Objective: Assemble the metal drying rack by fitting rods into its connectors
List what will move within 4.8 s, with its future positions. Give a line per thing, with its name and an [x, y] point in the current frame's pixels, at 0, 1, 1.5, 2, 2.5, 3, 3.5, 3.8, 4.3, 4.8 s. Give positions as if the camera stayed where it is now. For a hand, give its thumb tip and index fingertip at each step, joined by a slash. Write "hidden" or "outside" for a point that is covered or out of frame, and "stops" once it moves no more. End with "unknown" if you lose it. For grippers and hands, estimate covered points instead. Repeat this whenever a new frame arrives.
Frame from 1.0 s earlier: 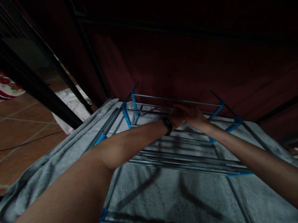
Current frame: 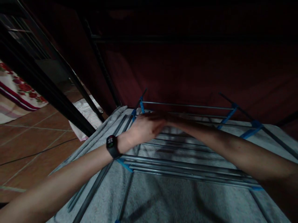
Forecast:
left hand: [160, 125]/[161, 128] [138, 107]/[139, 114] [139, 108]/[140, 112] stops

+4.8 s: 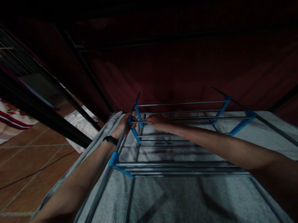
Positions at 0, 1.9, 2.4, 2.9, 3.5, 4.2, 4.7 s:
thin gray metal rod: [188, 120] [181, 119] [180, 121] [187, 120] [188, 124] [186, 127] [185, 127]
right hand: [148, 123]/[146, 125] [149, 123]/[147, 126] [154, 123]/[150, 123] [155, 123]/[152, 124] [155, 124]/[153, 125] [156, 126]/[157, 128] [157, 126]/[157, 128]

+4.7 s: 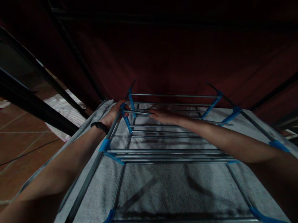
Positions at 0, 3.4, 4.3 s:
thin gray metal rod: [177, 118] [170, 111] [166, 126]
right hand: [150, 116]/[149, 118] [170, 117]/[167, 114] [170, 128]/[167, 129]

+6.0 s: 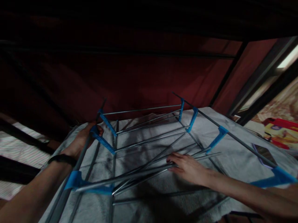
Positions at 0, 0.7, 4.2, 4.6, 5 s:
metal drying rack with blue connectors: [161, 155] [159, 148] [167, 140] [164, 142] [165, 143]
thin gray metal rod: [156, 168] [166, 136] [147, 124] stops
left hand: [99, 123]/[100, 128] [101, 122]/[104, 127] [196, 113]/[196, 114] stops
right hand: [173, 167]/[168, 163] [155, 137]/[156, 140] [200, 125]/[196, 128] [197, 112]/[193, 111] [195, 112]/[192, 111]

